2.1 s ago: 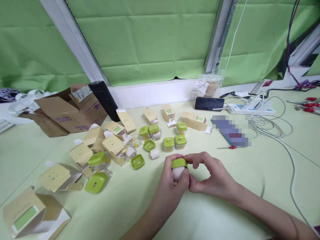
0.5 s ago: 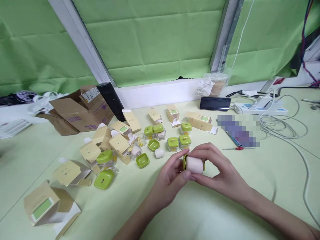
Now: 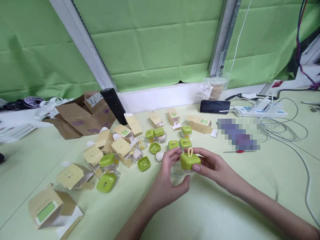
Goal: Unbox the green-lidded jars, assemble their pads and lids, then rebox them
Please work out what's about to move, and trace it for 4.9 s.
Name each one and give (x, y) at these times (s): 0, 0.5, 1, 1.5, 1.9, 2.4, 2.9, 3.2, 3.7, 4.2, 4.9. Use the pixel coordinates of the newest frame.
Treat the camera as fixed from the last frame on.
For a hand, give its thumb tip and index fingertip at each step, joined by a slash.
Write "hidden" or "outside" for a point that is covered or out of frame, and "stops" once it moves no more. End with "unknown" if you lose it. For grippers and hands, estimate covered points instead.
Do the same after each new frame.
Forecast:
green jar lid: (190, 161) (191, 160) (190, 164) (187, 170) (193, 162) (194, 141) stops
clear jar base: (177, 171) (184, 173) (184, 173) (188, 172) (191, 171) (194, 147) stops
green jar lid: (186, 129) (186, 129) (186, 129) (186, 129) (186, 129) (186, 129) (185, 131) (189, 135) (197, 154) (193, 160) (195, 160)
clear jar base: (186, 135) (186, 135) (186, 135) (186, 135) (186, 135) (186, 135) (183, 137) (186, 144) (183, 171) (179, 158) (179, 161)
white roller pad: hidden hidden hidden hidden hidden hidden hidden hidden (184, 168) (179, 156) (208, 148)
yellow pull loop: hidden hidden hidden hidden hidden hidden hidden hidden (185, 174) (182, 163) hidden
left hand: (188, 179)/(182, 151) (186, 181)/(185, 162) (192, 184)/(182, 161) unknown
right hand: (193, 166)/(187, 151) (191, 167)/(187, 152) (191, 172)/(184, 157) (189, 181)/(181, 165) (195, 173)/(187, 157) (195, 148)/(191, 138) (181, 128)/(181, 126) (186, 143)/(185, 130) (197, 164)/(192, 149) (197, 160)/(190, 147) (211, 145)/(201, 147)

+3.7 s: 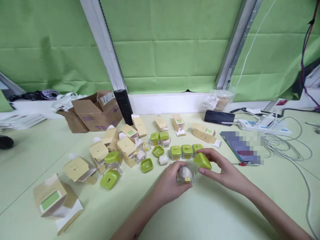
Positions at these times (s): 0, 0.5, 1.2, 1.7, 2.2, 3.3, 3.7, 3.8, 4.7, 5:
green jar lid: (202, 161) (197, 166) (200, 166) (197, 166) (198, 150) (196, 167) (196, 169) (197, 170) (196, 175) (206, 189)
clear jar base: (186, 176) (184, 162) (185, 165) hidden hidden (178, 164) stops
white roller pad: (186, 174) (183, 161) (212, 156) (201, 185) stops
yellow pull loop: (187, 179) (187, 168) hidden hidden hidden hidden hidden hidden (198, 175) (202, 187)
left hand: (190, 187)/(188, 166) (182, 169)/(189, 154) (190, 174)/(187, 157) (193, 172)/(193, 159) (201, 158)/(200, 150) (193, 166)/(200, 165) (194, 167)/(201, 167) (195, 169)/(202, 168) (199, 177)/(202, 177) (202, 186)/(200, 186)
right hand: (200, 170)/(197, 155) (201, 166)/(194, 153) (216, 153)/(206, 154) (202, 196)/(198, 182) (205, 188)/(203, 179) (202, 169)/(197, 168) (201, 170)/(196, 169) (201, 170)/(197, 171) (207, 201)/(200, 158) (202, 202)/(201, 171)

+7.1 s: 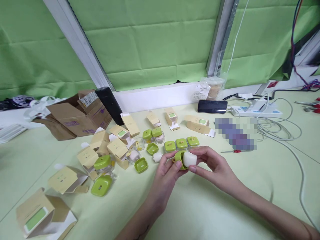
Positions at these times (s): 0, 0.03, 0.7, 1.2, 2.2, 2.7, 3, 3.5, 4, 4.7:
green jar lid: (179, 160) (179, 160) (182, 162) (184, 167) (186, 170) (186, 166) (188, 163) (196, 152) (183, 171) (186, 169)
clear jar base: (171, 162) (171, 162) (171, 162) (171, 162) (171, 162) (171, 162) (171, 162) (170, 168) (176, 176) (182, 177)
white roller pad: (190, 159) (189, 159) (188, 165) (184, 176) (187, 181) (191, 177) (190, 172) hidden hidden hidden
yellow pull loop: (170, 159) (170, 159) hidden hidden hidden hidden hidden (199, 146) (184, 167) (186, 167)
left hand: (180, 160)/(179, 154) (180, 160)/(179, 154) (181, 160)/(184, 151) (196, 184)/(185, 161) (196, 187)/(187, 165) (194, 188)/(185, 160) (193, 183)/(188, 157) (179, 176)/(170, 157) (185, 186)/(183, 166) (186, 188)/(184, 168)
right hand: (191, 169)/(191, 155) (191, 169)/(191, 156) (193, 174)/(190, 162) (192, 185)/(185, 167) (196, 185)/(191, 175) (199, 186)/(192, 161) (198, 178)/(191, 156) (198, 158)/(193, 143) (185, 181)/(179, 162) (187, 179)/(179, 163)

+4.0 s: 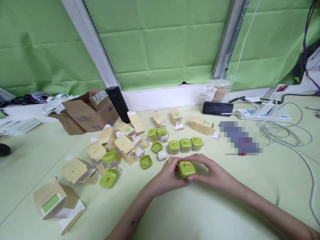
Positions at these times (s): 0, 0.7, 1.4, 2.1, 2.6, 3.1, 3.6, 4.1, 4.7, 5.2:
green jar lid: (187, 169) (190, 168) (189, 171) (206, 139) stops
clear jar base: (180, 173) (186, 175) (187, 179) (206, 145) stops
yellow pull loop: (188, 165) (191, 165) (189, 169) hidden hidden (208, 137) stops
green jar lid: (162, 131) (162, 131) (162, 131) (162, 131) (160, 131) (187, 171) (199, 166) (200, 167) stops
clear jar base: (163, 138) (163, 138) (163, 138) (163, 138) (161, 138) (188, 181) (184, 170) (194, 161) (182, 156) (182, 160)
white roller pad: hidden hidden hidden hidden hidden hidden (184, 170) (193, 164) (218, 152) (213, 150)
yellow pull loop: hidden hidden hidden hidden hidden hidden hidden (195, 156) (207, 153) (215, 151)
left hand: (189, 184)/(187, 164) (189, 185)/(187, 166) (188, 187)/(180, 158) (178, 183)/(181, 162) (180, 181)/(181, 165) unknown
right hand: (189, 178)/(183, 161) (191, 177)/(183, 161) (192, 184)/(186, 168) (201, 141)/(197, 128) (159, 132)/(159, 128) (195, 186)/(192, 168) (205, 174)/(197, 160) (197, 154)/(187, 157) (216, 144)/(205, 140) (212, 146)/(208, 144)

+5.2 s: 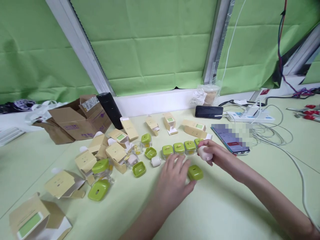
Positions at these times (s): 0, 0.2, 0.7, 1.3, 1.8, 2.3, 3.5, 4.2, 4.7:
green jar lid: (195, 173) (200, 173) (167, 152) (185, 161) (190, 165) (189, 167) (197, 187) (201, 191) (181, 162)
white roller pad: (205, 153) (207, 158) hidden hidden hidden hidden hidden hidden (194, 170)
yellow pull loop: (207, 155) (210, 154) (203, 156) (193, 159) (193, 162) (191, 167) (182, 182) (175, 168) (171, 158)
left hand: (193, 180)/(191, 162) (200, 180)/(200, 170) (167, 155)/(167, 151) (180, 165)/(183, 160) (187, 169)/(189, 164) (186, 170)/(188, 167) (190, 181)/(189, 183) (185, 175)/(185, 184) (176, 162)/(178, 159)
right hand: (204, 150)/(200, 148) (204, 162)/(203, 156) (189, 163)/(185, 158) (190, 162)/(188, 157) (190, 162)/(192, 165) (190, 169)/(189, 171) (192, 204)/(186, 174) (196, 204)/(193, 172) (191, 183)/(189, 153)

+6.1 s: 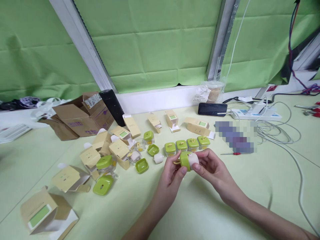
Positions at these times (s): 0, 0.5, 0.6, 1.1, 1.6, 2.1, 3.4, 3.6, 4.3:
green jar lid: (185, 161) (178, 165) (178, 170) (182, 177) (184, 176) (184, 178) (190, 184) (189, 184) (185, 171)
white roller pad: (193, 160) (186, 166) (185, 172) (191, 179) (193, 179) (193, 179) (201, 190) (200, 189) (186, 180)
yellow pull loop: (177, 161) hidden hidden hidden hidden hidden hidden hidden (184, 163)
left hand: (186, 166)/(183, 153) (174, 157)/(183, 168) (175, 158)/(183, 176) (183, 162)/(197, 170) (185, 165)/(195, 169) (184, 165)/(195, 171) (195, 200)/(194, 183) (194, 200)/(195, 183) (198, 182)/(185, 161)
right hand: (194, 164)/(196, 159) (190, 182)/(185, 159) (191, 183)/(184, 161) (189, 188)/(185, 172) (190, 190)/(190, 170) (191, 183)/(189, 173) (201, 194)/(191, 187) (200, 193)/(190, 186) (201, 185)/(187, 166)

